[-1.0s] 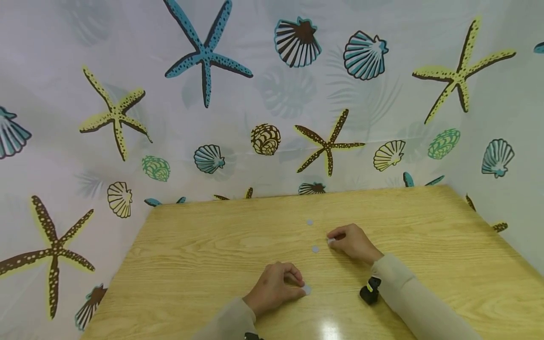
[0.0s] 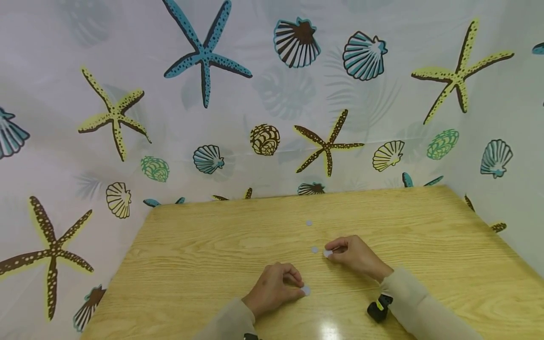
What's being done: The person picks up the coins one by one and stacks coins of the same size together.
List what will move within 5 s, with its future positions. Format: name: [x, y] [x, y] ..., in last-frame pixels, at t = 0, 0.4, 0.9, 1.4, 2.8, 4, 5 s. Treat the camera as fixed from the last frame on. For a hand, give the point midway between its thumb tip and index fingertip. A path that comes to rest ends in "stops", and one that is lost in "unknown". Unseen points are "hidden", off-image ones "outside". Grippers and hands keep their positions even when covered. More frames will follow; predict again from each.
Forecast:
small silver coin: [327, 253] [324, 259] [320, 269] [316, 278] [310, 287] [306, 289] [305, 289]
right hand: [325, 249] [322, 255] [319, 264] [315, 272] [310, 281] [306, 284] [306, 283]

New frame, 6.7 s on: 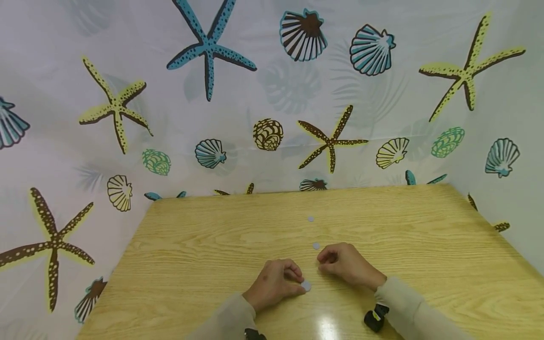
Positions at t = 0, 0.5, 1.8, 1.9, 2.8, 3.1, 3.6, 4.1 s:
small silver coin: [316, 246] [316, 246] [316, 248] [316, 249] [320, 263] [321, 267] [326, 277] [329, 283]
right hand: [318, 260] [320, 249] [314, 244] [314, 245] [318, 258] [320, 262] [324, 270] [326, 277]

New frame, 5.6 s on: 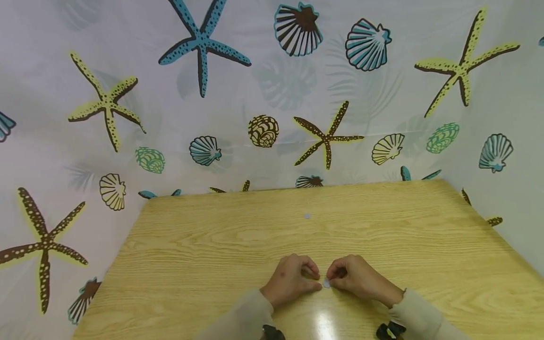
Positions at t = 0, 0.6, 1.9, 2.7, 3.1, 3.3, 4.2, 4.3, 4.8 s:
right hand: [327, 278] [328, 280] [337, 240] [323, 217] [311, 215] [308, 216] [305, 214] [305, 215] [310, 214]

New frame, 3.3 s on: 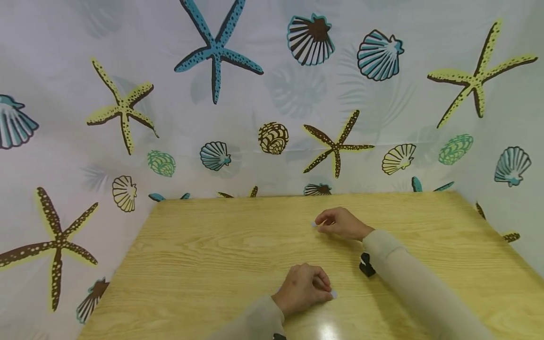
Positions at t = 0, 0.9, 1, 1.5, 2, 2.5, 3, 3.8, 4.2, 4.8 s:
small silver coin: [314, 224] [314, 226] [315, 226] [320, 227] [325, 226] [330, 227] [334, 231] [340, 241] [342, 248] [344, 257]
right hand: [316, 223] [312, 222] [312, 222] [318, 222] [326, 220] [330, 221] [334, 225] [339, 234] [341, 241] [342, 251]

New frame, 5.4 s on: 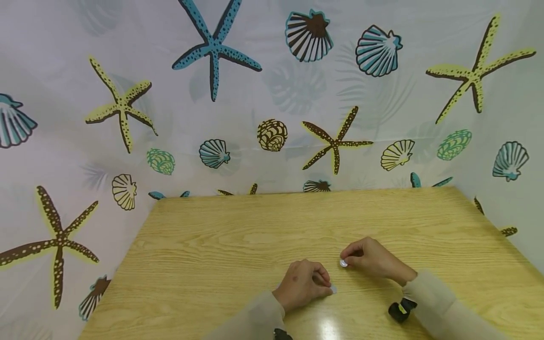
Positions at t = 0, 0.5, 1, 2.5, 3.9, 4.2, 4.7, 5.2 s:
small silver coin: [343, 263] [343, 270] [341, 276] [335, 285] stops
right hand: [340, 256] [339, 263] [338, 268] [333, 276] [334, 281] stops

